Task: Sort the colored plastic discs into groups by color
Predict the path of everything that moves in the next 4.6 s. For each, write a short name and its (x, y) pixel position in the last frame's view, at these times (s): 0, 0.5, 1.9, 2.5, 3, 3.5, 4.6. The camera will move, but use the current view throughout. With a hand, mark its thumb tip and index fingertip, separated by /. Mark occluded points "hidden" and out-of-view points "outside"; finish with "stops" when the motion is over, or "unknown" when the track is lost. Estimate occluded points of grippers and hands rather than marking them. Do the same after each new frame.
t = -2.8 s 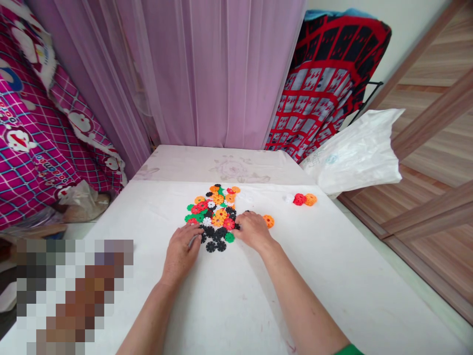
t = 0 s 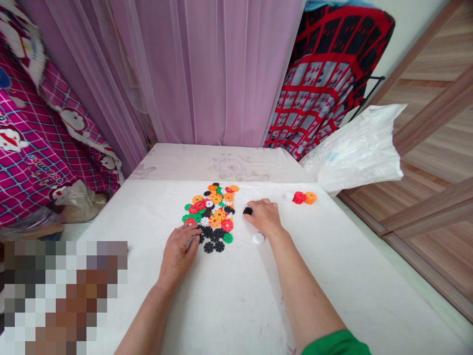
green plastic disc: (228, 238) (228, 238) (228, 238) (227, 238) (232, 237) (253, 201) (244, 203)
right hand: (247, 214)/(248, 210) (250, 212)/(248, 207) (271, 218)/(264, 213) (230, 235)/(227, 235) (235, 241)/(231, 237) (253, 205)/(251, 202) (226, 240)/(225, 233)

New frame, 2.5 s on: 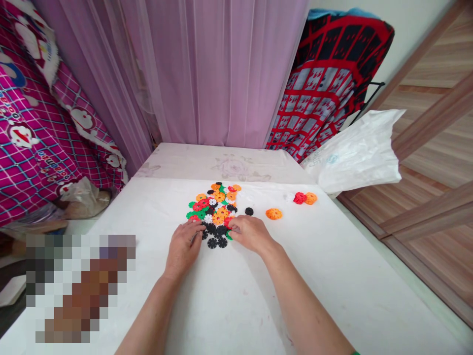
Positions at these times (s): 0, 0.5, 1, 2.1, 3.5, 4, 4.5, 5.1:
green plastic disc: (229, 235) (234, 234) (255, 201) (246, 202) stops
black plastic disc: hidden hidden (229, 233) (229, 232) (249, 210) (249, 211) (249, 211) hidden
black plastic disc: hidden hidden (222, 230) (222, 230) (222, 230) (222, 230) (227, 230) (243, 216)
left hand: (200, 232)/(206, 229) (200, 232)/(206, 229) (200, 232)/(205, 230) (194, 229)/(200, 225) (196, 230)/(201, 228) (211, 239)/(203, 219) (218, 243)/(205, 218) (222, 237)/(210, 212)
right hand: (233, 232)/(230, 232) (237, 239)/(234, 234) (255, 204)/(253, 202) (228, 237)/(227, 230) (252, 214)/(246, 210) (231, 231)/(225, 227) (228, 234)/(226, 228) (242, 222)/(242, 215)

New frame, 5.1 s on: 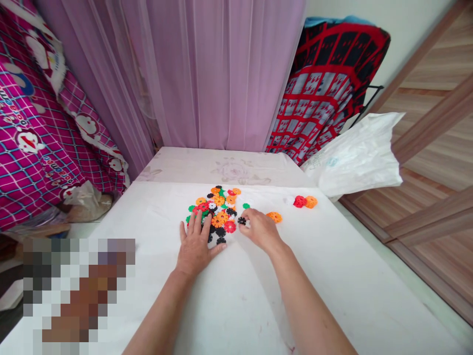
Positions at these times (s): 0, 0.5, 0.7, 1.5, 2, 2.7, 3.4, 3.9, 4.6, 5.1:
black plastic disc: (242, 220) (252, 212) (250, 212) (249, 214) hidden hidden hidden hidden hidden hidden
black plastic disc: hidden (222, 228) (222, 228) (223, 227) (238, 215) (248, 213) (248, 213) (248, 214) hidden hidden
black plastic disc: (231, 212) (231, 212) (231, 212) (231, 212) (231, 212) (231, 212) (230, 211) (254, 208) (249, 213) (249, 214)
left hand: (222, 241)/(210, 215) (214, 222)/(203, 207) (191, 223)/(185, 213) (182, 220)/(185, 210) (184, 220)/(187, 210) (186, 220)/(188, 211) (187, 220)/(189, 211) stops
right hand: (242, 226)/(242, 219) (251, 215)/(251, 211) (251, 215)/(250, 212) (224, 232)/(226, 226) (239, 220)/(239, 218) (251, 215)/(250, 215) (230, 214)/(229, 212) (255, 211)/(254, 207) (250, 214)/(248, 213) (221, 229)/(226, 225)

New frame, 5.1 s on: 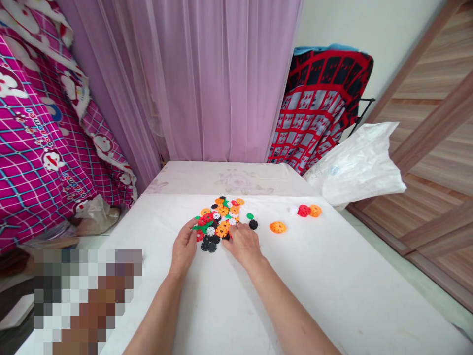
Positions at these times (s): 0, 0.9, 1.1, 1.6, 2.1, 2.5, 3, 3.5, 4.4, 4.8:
black plastic disc: (226, 237) (229, 235) (249, 223) (253, 222) (253, 223) (253, 223) hidden hidden hidden hidden
black plastic disc: hidden hidden (227, 237) (227, 237) (227, 237) (228, 238) (252, 224) stops
black plastic disc: hidden hidden hidden hidden hidden hidden (212, 247) (212, 247) (225, 253) (231, 255)
right hand: (225, 240)/(230, 236) (228, 238)/(229, 235) (248, 228)/(249, 224) (256, 225)/(256, 222) (233, 239)/(233, 240) (228, 241)/(230, 238) (252, 230)/(252, 225) (255, 224)/(255, 220) (215, 242)/(209, 241) (235, 244)/(232, 245)

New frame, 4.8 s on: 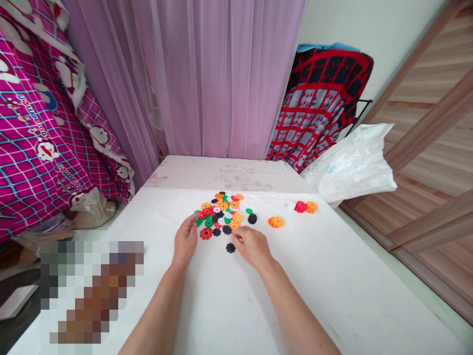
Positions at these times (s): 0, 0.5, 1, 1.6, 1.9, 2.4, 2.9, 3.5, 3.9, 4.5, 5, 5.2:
black plastic disc: (231, 248) (249, 222) (252, 217) (252, 217) (254, 217) (254, 218) (254, 218) (254, 218) hidden hidden hidden hidden
black plastic disc: (227, 230) (227, 230) (227, 230) (227, 230) (227, 230) (226, 229) (228, 234) (229, 235) (255, 214) (252, 218) stops
right hand: (235, 237)/(232, 238) (247, 227)/(246, 219) (253, 218)/(252, 208) (255, 222)/(248, 217) (255, 218)/(250, 213) (229, 233)/(229, 231) (228, 238)/(230, 237) (229, 240)/(227, 235) (256, 217)/(255, 209) (265, 219)/(261, 216) (265, 218)/(261, 220) (256, 218)/(251, 218)

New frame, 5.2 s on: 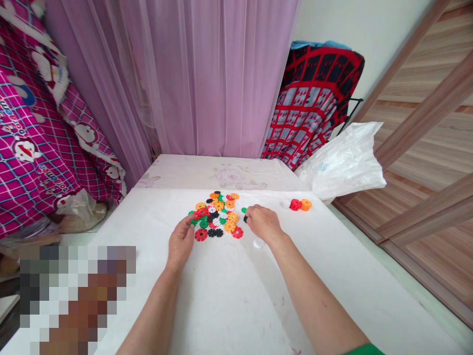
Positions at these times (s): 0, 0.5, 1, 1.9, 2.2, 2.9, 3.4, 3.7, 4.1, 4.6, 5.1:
black plastic disc: (219, 233) (219, 233) (252, 213) (248, 216) (251, 215) hidden hidden hidden hidden hidden hidden
black plastic disc: (211, 233) (211, 233) (211, 233) (211, 233) (211, 233) (242, 217) (251, 214) (250, 216) stops
white plastic disc: hidden hidden hidden hidden hidden (223, 221) hidden hidden hidden (254, 213) (266, 230)
right hand: (251, 217)/(246, 218) (219, 236)/(221, 231) (254, 216)/(255, 215) (253, 220)/(245, 213) (227, 227)/(223, 228) (240, 223)/(240, 217) (253, 217)/(252, 213) (250, 218)/(249, 212) (253, 223)/(247, 211) (251, 214)/(246, 215) (258, 232)/(257, 226)

